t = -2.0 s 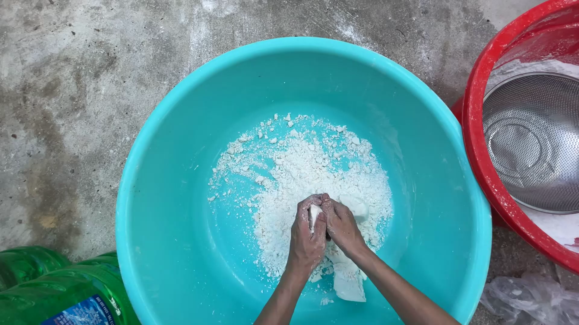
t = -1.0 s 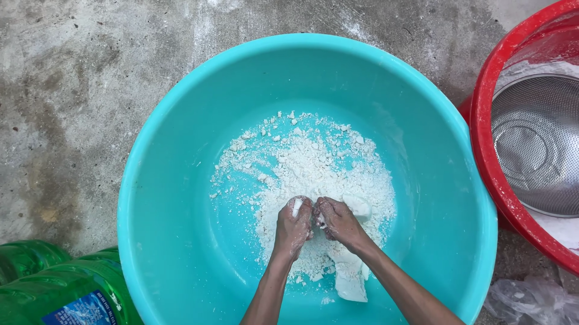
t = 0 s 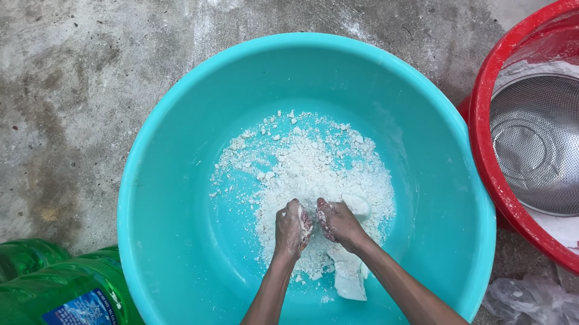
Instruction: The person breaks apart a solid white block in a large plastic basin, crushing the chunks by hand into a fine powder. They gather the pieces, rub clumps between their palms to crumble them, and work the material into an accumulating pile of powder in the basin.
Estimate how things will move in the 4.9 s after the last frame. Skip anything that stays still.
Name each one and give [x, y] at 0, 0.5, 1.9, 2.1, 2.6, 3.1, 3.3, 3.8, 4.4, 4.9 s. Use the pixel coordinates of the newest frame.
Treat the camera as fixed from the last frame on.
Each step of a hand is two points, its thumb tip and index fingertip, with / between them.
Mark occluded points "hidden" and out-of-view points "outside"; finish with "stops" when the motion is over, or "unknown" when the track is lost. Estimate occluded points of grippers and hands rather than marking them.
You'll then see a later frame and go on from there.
small white powder lump: [304, 221] [302, 206] [291, 202] [287, 206] hidden hidden hidden hidden hidden hidden
rounded white chunk: [357, 206] [357, 206] hidden [349, 208] [325, 205] [308, 208] [305, 204] [304, 210] [310, 207] [307, 218]
left hand: [295, 200]/[303, 214] [305, 203]/[308, 204] [298, 207]/[298, 193] [296, 203]/[299, 203] [305, 199]/[306, 195] [319, 210]/[301, 200] [304, 198]/[294, 194] [302, 203]/[299, 198] [321, 208]/[316, 197] [296, 195]/[310, 206]
right hand: [318, 203]/[319, 221] [313, 215]/[305, 210] [330, 213]/[328, 192] [343, 227]/[349, 190] [315, 224]/[323, 193] [313, 229]/[316, 204] [312, 219]/[317, 204] [305, 224]/[310, 195] [323, 203]/[325, 203] [322, 201]/[313, 194]

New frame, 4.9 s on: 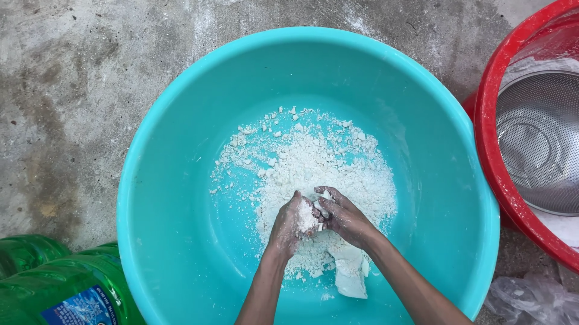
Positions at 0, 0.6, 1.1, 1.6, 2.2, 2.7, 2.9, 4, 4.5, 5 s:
rounded white chunk: [308, 216] [303, 202] [313, 209] [319, 207] [320, 210] [319, 200] [312, 204] hidden hidden hidden
long white block: [350, 272] [350, 272] [350, 272] [350, 272] [350, 272] [350, 272] [350, 272] [340, 237] [329, 226] [340, 244]
left hand: [297, 193]/[311, 204] [311, 199]/[312, 202] [307, 199]/[315, 193] [323, 211]/[324, 195] [325, 219]/[320, 201] [309, 197]/[309, 217] [300, 196]/[308, 200] [271, 198]/[264, 187] [335, 221]/[324, 204] [284, 187]/[295, 188]
right hand: [323, 199]/[314, 192] [328, 189]/[317, 190] [325, 189]/[319, 211] [329, 191]/[323, 195] [318, 208]/[320, 207] [326, 203]/[317, 192] [327, 201]/[319, 190] [343, 246]/[343, 215] [327, 229]/[323, 212] [337, 263]/[330, 230]

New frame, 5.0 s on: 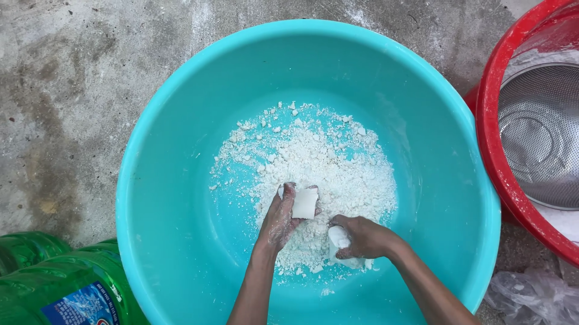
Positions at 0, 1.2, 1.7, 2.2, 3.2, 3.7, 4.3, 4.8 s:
left hand: [286, 185]/[297, 185] [301, 189]/[309, 191] [313, 199]/[318, 201] [309, 194]/[314, 188] [297, 187]/[307, 204] [316, 204]/[318, 197] [309, 191]/[312, 208] [338, 211]/[324, 193]
right hand: [339, 260]/[332, 228] [326, 192]/[317, 197] [327, 196]/[320, 204] [328, 191]/[325, 201] [324, 196]/[316, 196] [342, 184]/[333, 204] [330, 195]/[327, 206] [330, 197]/[314, 195]

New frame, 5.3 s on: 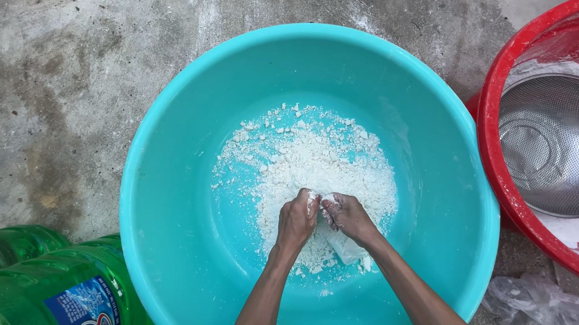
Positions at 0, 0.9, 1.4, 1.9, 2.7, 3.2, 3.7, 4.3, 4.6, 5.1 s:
long white block: [346, 246] [342, 246] [340, 245] [319, 208] [350, 218] [363, 215] stops
left hand: [317, 199]/[310, 199] [295, 190]/[294, 209] [297, 192]/[292, 200] [331, 210]/[321, 190] [286, 191]/[300, 190] [301, 202]/[311, 195] [303, 194]/[312, 220] [337, 210]/[330, 210] [326, 196]/[319, 215] [335, 213]/[331, 202]
right hand: [323, 202]/[325, 214] [335, 256]/[352, 223] [336, 263]/[335, 232] [320, 230]/[322, 204] [344, 234]/[349, 209] [314, 206]/[316, 196] [317, 222]/[308, 229] [330, 205]/[313, 208] [322, 210]/[308, 216] [330, 209]/[317, 208]

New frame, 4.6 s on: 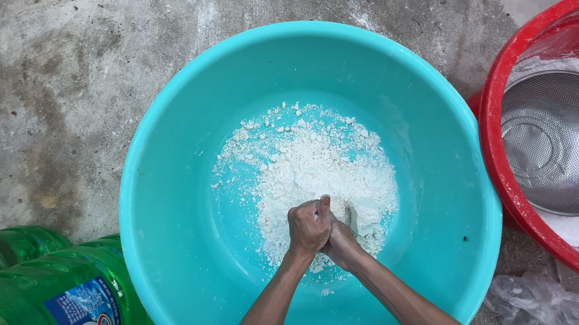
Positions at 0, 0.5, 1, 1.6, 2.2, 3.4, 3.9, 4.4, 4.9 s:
long white block: [365, 215] [365, 215] [365, 215] hidden hidden [328, 217] [327, 211] [326, 211] [312, 207]
left hand: [328, 197]/[321, 216] [337, 214]/[332, 203] [303, 195]/[305, 207] [314, 197]/[316, 200] [289, 189]/[301, 189] [304, 196]/[310, 192] [305, 200]/[303, 192] [329, 206]/[317, 196] [295, 188]/[313, 190]
right hand: [323, 211]/[310, 217] [332, 210]/[319, 209] [320, 215]/[307, 225] [326, 200]/[319, 199] [330, 202]/[326, 191] [338, 195]/[328, 199] [336, 190]/[331, 195] [329, 197]/[345, 199] [339, 197]/[346, 197]

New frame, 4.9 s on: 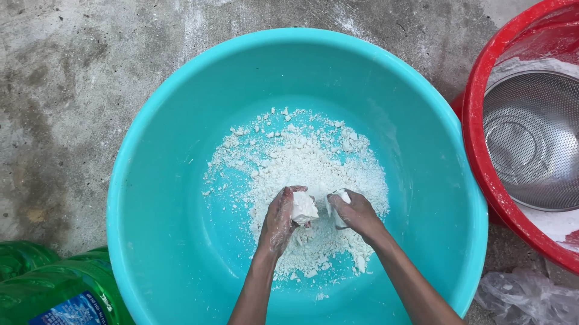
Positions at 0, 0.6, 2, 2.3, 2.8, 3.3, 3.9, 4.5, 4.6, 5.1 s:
long white block: [305, 208] [312, 212] [309, 225] [312, 220] [310, 204] [307, 210] [307, 200] [300, 200] [301, 201] [311, 210]
left hand: [288, 189]/[305, 190] [313, 210]/[313, 192] [283, 198]/[286, 191] [291, 191]/[300, 211] [299, 198]/[303, 199] [295, 194]/[304, 206] [300, 197]/[301, 208] [292, 200]/[290, 188] [296, 199]/[296, 194] [289, 197]/[291, 207]
right hand: [332, 197]/[338, 197] [324, 192]/[309, 215] [300, 219]/[295, 222] [311, 201]/[304, 209] [306, 204]/[305, 205] [309, 203]/[315, 202] [309, 203]/[308, 204] [307, 206]/[304, 199] [303, 210]/[299, 203] [327, 188]/[321, 205]

